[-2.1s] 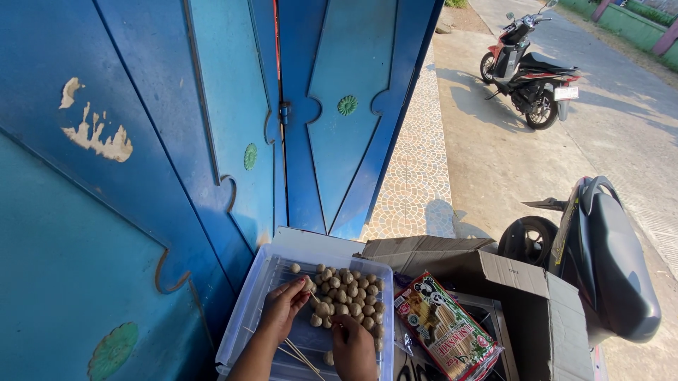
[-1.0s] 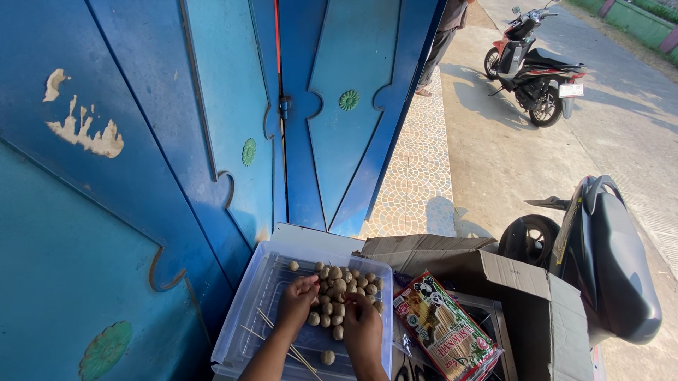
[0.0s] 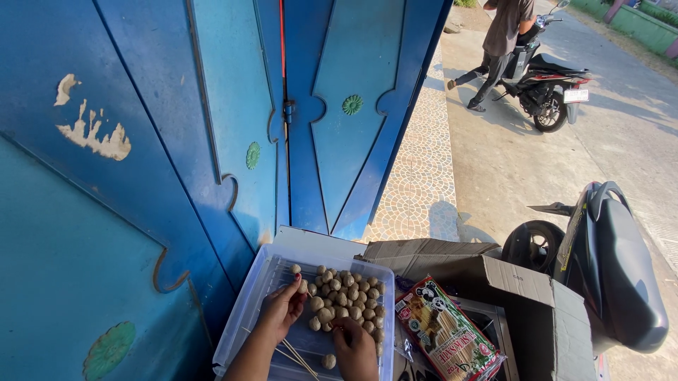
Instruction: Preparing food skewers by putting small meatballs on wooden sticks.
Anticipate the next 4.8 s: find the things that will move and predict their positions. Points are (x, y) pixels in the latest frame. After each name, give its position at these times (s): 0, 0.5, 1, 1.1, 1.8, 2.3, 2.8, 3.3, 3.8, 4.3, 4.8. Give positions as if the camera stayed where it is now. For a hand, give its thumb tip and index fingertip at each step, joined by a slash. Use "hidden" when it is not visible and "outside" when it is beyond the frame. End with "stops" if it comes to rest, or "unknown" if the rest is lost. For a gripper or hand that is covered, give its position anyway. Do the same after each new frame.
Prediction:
wooden skewer with meatballs: (317, 303) (311, 305) (311, 303) (311, 302) (317, 293) (319, 295) (306, 292) (260, 285) (255, 261) (265, 262) (265, 262)
wooden skewer with meatballs: (300, 359) (300, 359) (300, 359) (300, 359) (300, 359) (300, 359) (300, 359) (300, 359) (300, 359) (306, 323) (312, 292)
left hand: (299, 279)/(302, 287) (294, 277)/(298, 284) (301, 280)/(303, 287) (301, 281)/(303, 289) (302, 273)/(309, 271) (306, 278)/(312, 278) (292, 273)/(300, 272) (236, 276)/(242, 271) (237, 279)/(243, 273) (250, 279)/(254, 271) (302, 288)/(311, 282)
right hand: (337, 330)/(335, 324) (331, 331)/(329, 323) (332, 330)/(329, 318) (332, 329)/(330, 320) (335, 320)/(330, 314) (339, 319)/(335, 312) (323, 314)/(319, 309) (262, 292)/(259, 287) (265, 269)/(262, 267) (266, 327)/(272, 322) (318, 306)/(319, 304)

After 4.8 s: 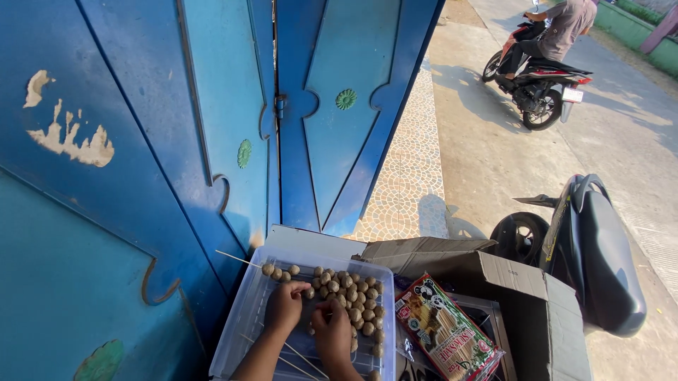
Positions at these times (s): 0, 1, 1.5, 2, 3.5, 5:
wooden skewer with meatballs: (322, 311) (326, 299) (324, 300) (323, 299) (362, 285) (325, 312)
left hand: (299, 292)/(308, 285) (311, 280)/(318, 278) (313, 284)/(319, 281) (314, 281)/(320, 278) (333, 325)/(337, 311) (304, 285)/(308, 287)
right hand: (317, 311)/(318, 309) (340, 317)/(338, 308) (337, 314)/(335, 304) (332, 310)/(332, 299) (377, 306)/(375, 299) (344, 332)/(342, 325)

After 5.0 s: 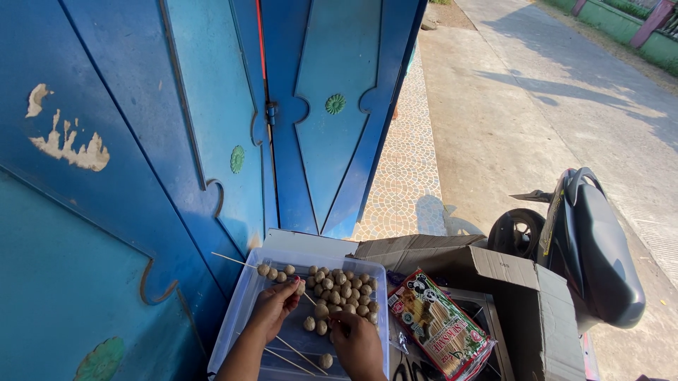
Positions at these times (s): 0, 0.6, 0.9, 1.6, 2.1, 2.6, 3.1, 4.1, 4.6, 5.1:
wooden skewer with meatballs: (320, 309) (322, 308) (338, 296) (322, 289) (319, 291) (317, 290) (320, 288) (293, 301) (262, 283) (246, 276)
wooden skewer with meatballs: (299, 353) (299, 353) (299, 353) (299, 353) (299, 353) (299, 353) (299, 353) (299, 353) (267, 335) (238, 318)
left hand: (296, 282)/(301, 285) (315, 293)/(320, 297) (325, 293)/(322, 293) (297, 273)/(305, 283) (294, 269)/(300, 273) (301, 274)/(305, 279) (307, 276)/(313, 278) (279, 298)/(292, 294) (259, 295)/(267, 303) (283, 335)/(286, 321)
right hand: (334, 323)/(332, 317) (335, 322)/(333, 316) (350, 307)/(350, 304) (342, 312)/(340, 307) (341, 313)/(337, 310) (339, 312)/(336, 305) (341, 306)/(340, 302) (295, 311)/(287, 310) (260, 282)/(253, 282) (256, 280)/(249, 277)

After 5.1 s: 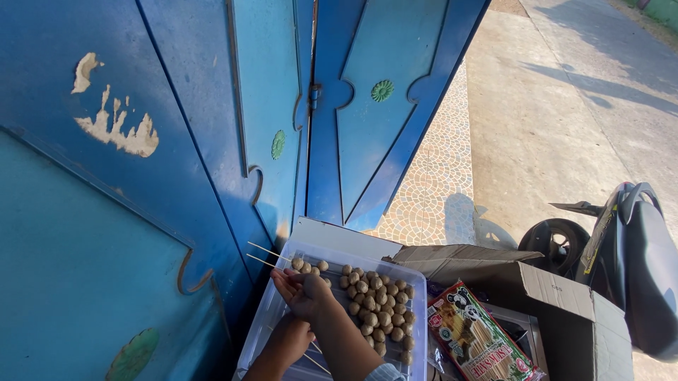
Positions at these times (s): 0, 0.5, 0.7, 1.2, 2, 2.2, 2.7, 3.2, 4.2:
wooden skewer with meatballs: (316, 347) (332, 362) (330, 345) (346, 312) (384, 297) (386, 291) (386, 290) (374, 290) (374, 312)
left hand: (315, 334)/(318, 320) (320, 353)/(322, 348) (317, 336)/(323, 335) (331, 305)/(332, 298) (343, 288)/(344, 284) (323, 291)/(331, 283) (336, 280)/(339, 267) (331, 269)/(336, 264) (333, 274)/(339, 274)
right hand: (293, 276)/(286, 271) (338, 288)/(332, 280) (350, 287)/(341, 281) (358, 313)/(351, 311) (384, 281)/(380, 282) (385, 276)/(379, 280) (377, 284)/(372, 287) (377, 309)/(372, 298) (376, 329)/(371, 314)

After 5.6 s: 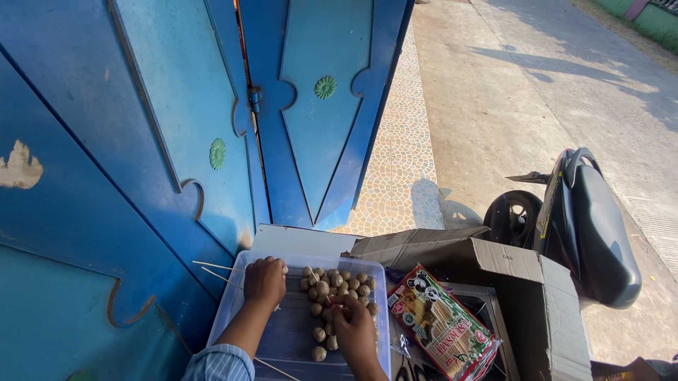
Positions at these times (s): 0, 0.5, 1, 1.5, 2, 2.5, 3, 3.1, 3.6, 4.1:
wooden skewer with meatballs: (322, 288) (327, 289) (324, 294) (321, 302) (322, 308) (322, 311) (327, 310) (328, 311) (334, 301) (325, 302)
small round meatball: (283, 269) (291, 262) (301, 267) (298, 272) (304, 282) (314, 300) (323, 302) (324, 303) (328, 294) (323, 301)
left hand: (283, 273)/(283, 269) (297, 260)/(297, 256) (294, 264)/(302, 269) (291, 269)/(299, 273) (297, 280)/(304, 283) (310, 297)/(313, 303) (319, 300)/(322, 307) (319, 301)/(322, 308) (322, 336)/(322, 323) (296, 290)/(304, 283)
right hand: (334, 307)/(330, 301) (337, 306)/(335, 301) (338, 313)/(337, 305) (336, 321)/(333, 314) (335, 328)/(334, 319) (336, 332)/(334, 323) (339, 330)/(341, 328) (338, 330)/(341, 329) (345, 316)/(348, 316) (342, 326)/(342, 326)

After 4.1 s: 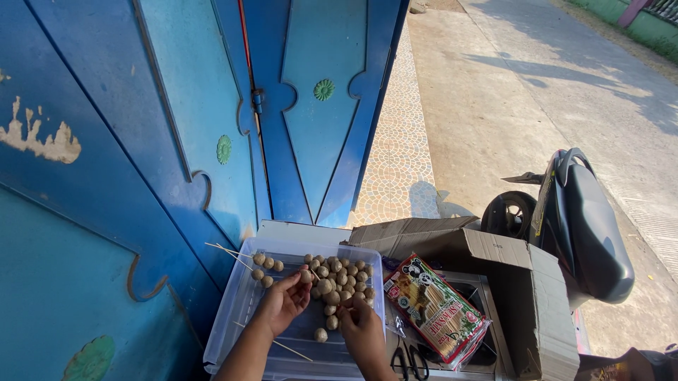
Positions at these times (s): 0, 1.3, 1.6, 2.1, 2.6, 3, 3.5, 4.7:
wooden skewer with meatballs: (325, 287) (317, 291) (318, 291) (310, 273) (272, 248) (251, 241) (261, 248) (261, 248)
bare wooden skewer: (276, 343) (276, 343) (276, 343) (276, 343) (276, 343) (279, 342) (286, 337) (347, 273)
small round meatball: (324, 286) (316, 290) (317, 290) hidden hidden hidden (278, 255) (278, 255)
left hand: (298, 277)/(306, 271) (305, 277)/(310, 277) (309, 279)/(312, 280) (296, 273)/(298, 272) (266, 283)/(270, 272) (281, 343)/(286, 324) (278, 338)/(280, 329) (309, 284)/(311, 279)
right hand: (342, 308)/(342, 308) (335, 311)/(335, 310) (336, 309)/(337, 307) (313, 286)/(313, 277) (266, 240)/(263, 244) (256, 237)/(254, 224) (301, 262)/(293, 255) (360, 288)/(355, 284)

